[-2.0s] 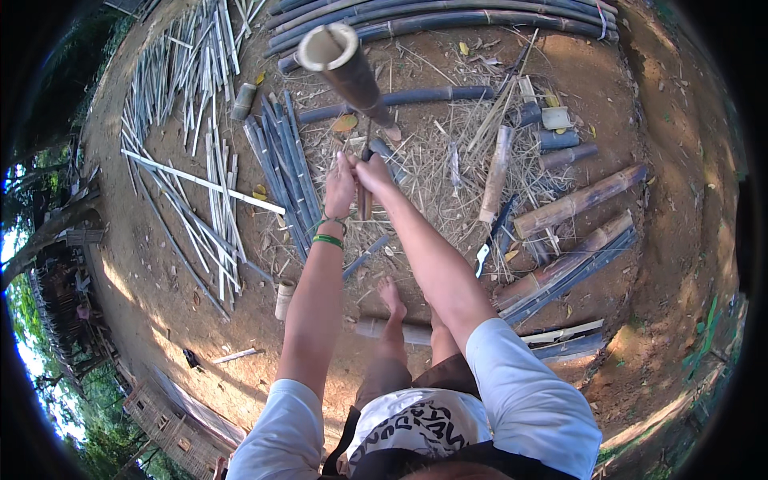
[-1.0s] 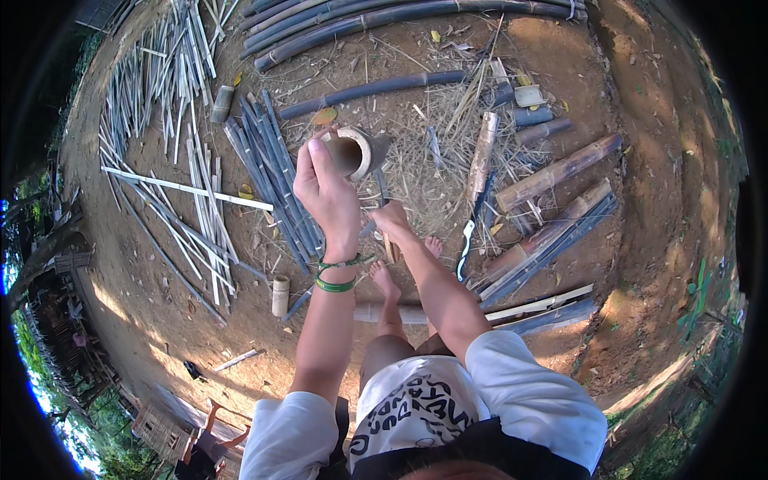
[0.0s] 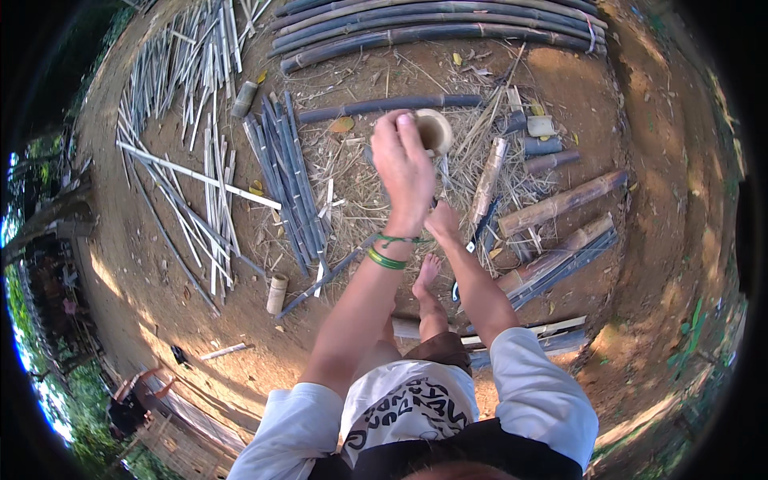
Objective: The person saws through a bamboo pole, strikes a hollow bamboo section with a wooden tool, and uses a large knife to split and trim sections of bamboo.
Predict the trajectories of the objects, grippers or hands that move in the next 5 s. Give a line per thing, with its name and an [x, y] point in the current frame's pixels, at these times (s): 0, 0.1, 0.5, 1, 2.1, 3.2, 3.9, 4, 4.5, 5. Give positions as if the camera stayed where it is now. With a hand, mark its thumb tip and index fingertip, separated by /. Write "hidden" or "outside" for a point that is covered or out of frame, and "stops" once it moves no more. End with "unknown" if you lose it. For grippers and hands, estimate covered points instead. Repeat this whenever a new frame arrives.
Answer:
large knife with wooden handle: hidden hidden hidden [423, 173] [317, 131] [353, 148] [356, 150] [350, 153] [348, 157] [365, 160]
dark bamboo pole: [420, 134] [430, 130] [404, 158] [459, 130] [350, 116] [350, 97] [340, 102] [322, 105] [309, 124] [317, 110]
wooden club mallet: [490, 178] [490, 178] [490, 178] [490, 178] [496, 177] [424, 134] [423, 142] [429, 140] [410, 152] [496, 165]
left hand: [412, 118]/[412, 114] [434, 123]/[419, 110] [449, 169]/[434, 130] [433, 148]/[392, 117] [311, 153]/[302, 162] [349, 163]/[329, 164] [348, 163]/[326, 168] [344, 166]/[323, 172] [345, 168]/[323, 171] [359, 175]/[342, 183]
right hand: [418, 204]/[431, 207] [418, 205]/[431, 205] [432, 218]/[442, 218] [412, 206]/[413, 208] [470, 204]/[497, 205] [440, 188]/[456, 169] [431, 189]/[446, 174] [435, 182]/[447, 167] [418, 193]/[433, 183] [442, 185]/[466, 182]

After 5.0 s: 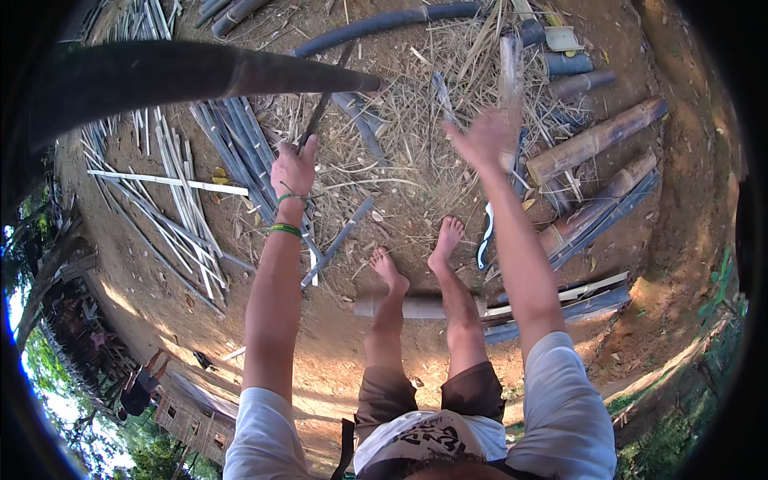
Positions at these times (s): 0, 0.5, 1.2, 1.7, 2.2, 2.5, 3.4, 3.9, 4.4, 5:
large knife with wooden handle: [318, 114] [373, 116] [364, 115] [411, 112] [451, 187] [464, 235] [475, 301] [518, 311] [544, 272] [480, 186]
dark bamboo pole: [228, 70] [371, 16] [307, 17] [258, 61] [266, 80] [254, 105] [262, 92] [493, 134] [490, 149] [490, 149]
wooden club mallet: [511, 86] [521, 105] stops
left hand: [312, 138]/[295, 155] [140, 30]/outside unknown
right hand: [440, 126]/[476, 115] [361, 131]/[375, 136] [369, 149]/[376, 151] [402, 161]/[410, 165] [436, 228]/[445, 224] [450, 266]/[456, 268] [464, 299]/[463, 311] [506, 311]/[507, 323] [537, 287]/[536, 296] [473, 213]/[478, 222]

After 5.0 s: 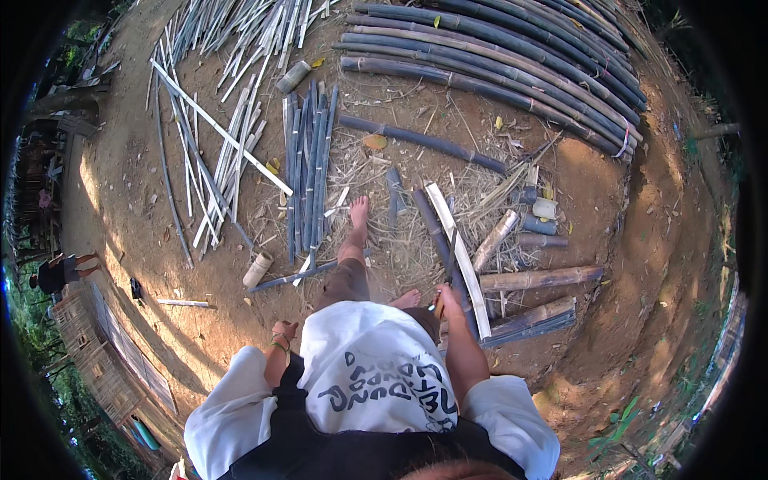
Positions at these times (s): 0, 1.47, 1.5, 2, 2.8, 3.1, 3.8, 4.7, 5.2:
large knife with wooden handle: [448, 274] [419, 183] [420, 182] [414, 182] [435, 211] [469, 225] [468, 178] [448, 177] [443, 172]
dark bamboo pole: [426, 140] [426, 140] [426, 140] [410, 131] [399, 97] [417, 118] [444, 158] [442, 161] [439, 164]
left hand: [297, 322]/[289, 325] [343, 124]/[331, 129] [343, 123]/[330, 128] [342, 114]/[326, 122] [394, 95]/[370, 66] [427, 138]/[415, 95] [450, 186]/[440, 144] [443, 192]/[439, 152] [436, 186]/[433, 151]
right hand: [437, 286]/[437, 291] [422, 195]/[428, 195] [422, 195]/[428, 194] [412, 196]/[421, 192] [430, 233]/[429, 245] [462, 257]/[458, 267] [455, 243]/[455, 252] [443, 239]/[445, 252] [438, 238]/[443, 245]

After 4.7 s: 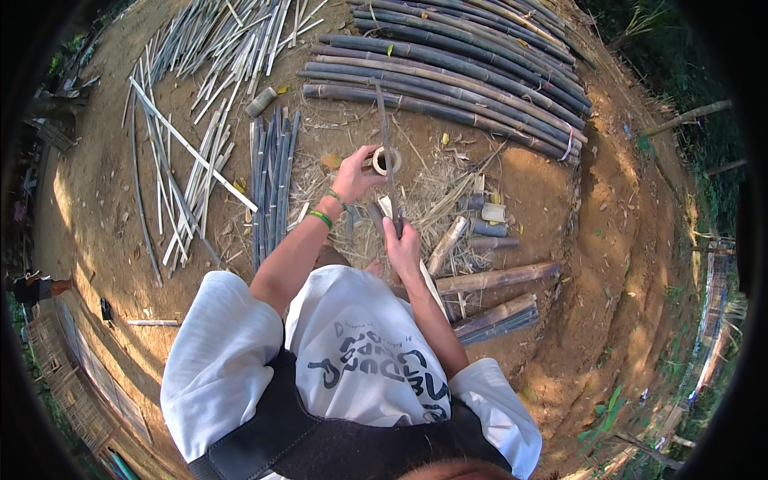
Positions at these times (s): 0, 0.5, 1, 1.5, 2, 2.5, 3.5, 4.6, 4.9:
left hand: [386, 181]/[381, 149] [378, 173]/[376, 147] [382, 154]/[378, 149] [388, 154]/[384, 149] [388, 156]/[384, 149] stops
right hand: [387, 219]/[390, 232] [383, 217]/[388, 227] [383, 217]/[389, 219] [384, 218]/[391, 216] [382, 217]/[388, 217] [383, 217]/[387, 223] [389, 217]/[392, 219] [391, 218]/[393, 220] [392, 218]/[394, 230]

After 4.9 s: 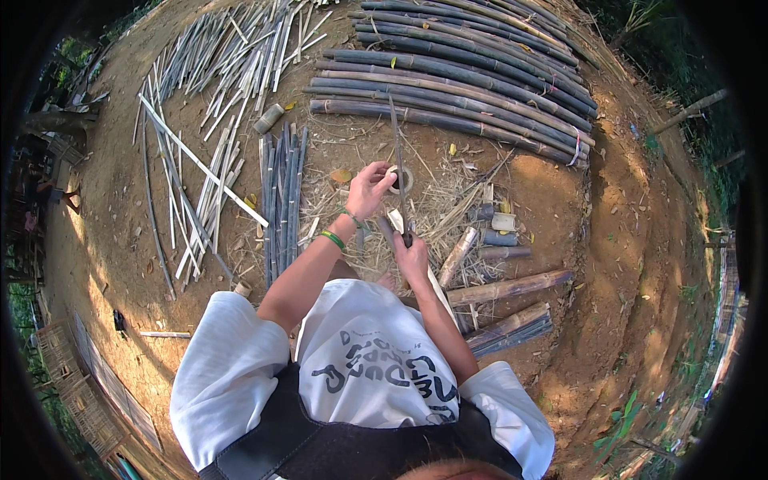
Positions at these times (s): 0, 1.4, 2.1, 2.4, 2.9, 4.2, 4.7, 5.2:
large knife with wooden handle: [401, 178] [397, 181] [406, 184] [410, 188] [407, 185] [399, 175] [402, 186] [415, 198]
dark bamboo pole: [400, 180] [398, 184] [400, 183] [399, 189] [396, 189] [384, 180] [401, 185] [413, 192]
left hand: [393, 175]/[389, 167] [389, 176]/[386, 173] [396, 175]/[390, 175] [397, 177]/[391, 178] [396, 177]/[389, 179] [381, 157]/[370, 150] [460, 139]/[451, 79] [487, 172]/[493, 108]
right hand: [397, 233]/[399, 245] [396, 235]/[399, 248] [401, 236]/[403, 246] [405, 239]/[405, 250] [403, 238]/[404, 251] [401, 229]/[405, 245] [402, 235]/[405, 244] [413, 232]/[414, 246]

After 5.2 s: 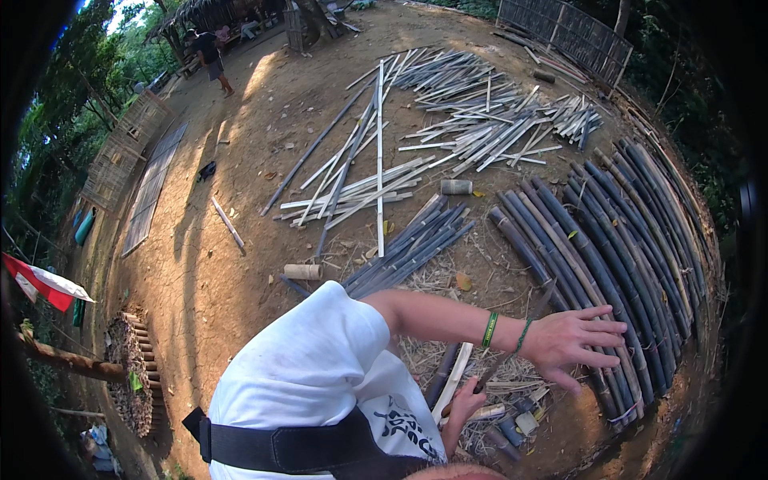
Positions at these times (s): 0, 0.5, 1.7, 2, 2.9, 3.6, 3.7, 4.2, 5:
large knife with wooden handle: [502, 356] [509, 345] [513, 355] stops
dark bamboo pole: [504, 352] [509, 340] stops
left hand: [572, 396]/[613, 361] [542, 359]/[572, 338] [548, 361]/[570, 339] [546, 362]/[566, 339] [567, 377]/[596, 349] [557, 352]/[574, 328] [556, 353]/[574, 329] [552, 354]/[571, 331] [550, 357]/[569, 332]

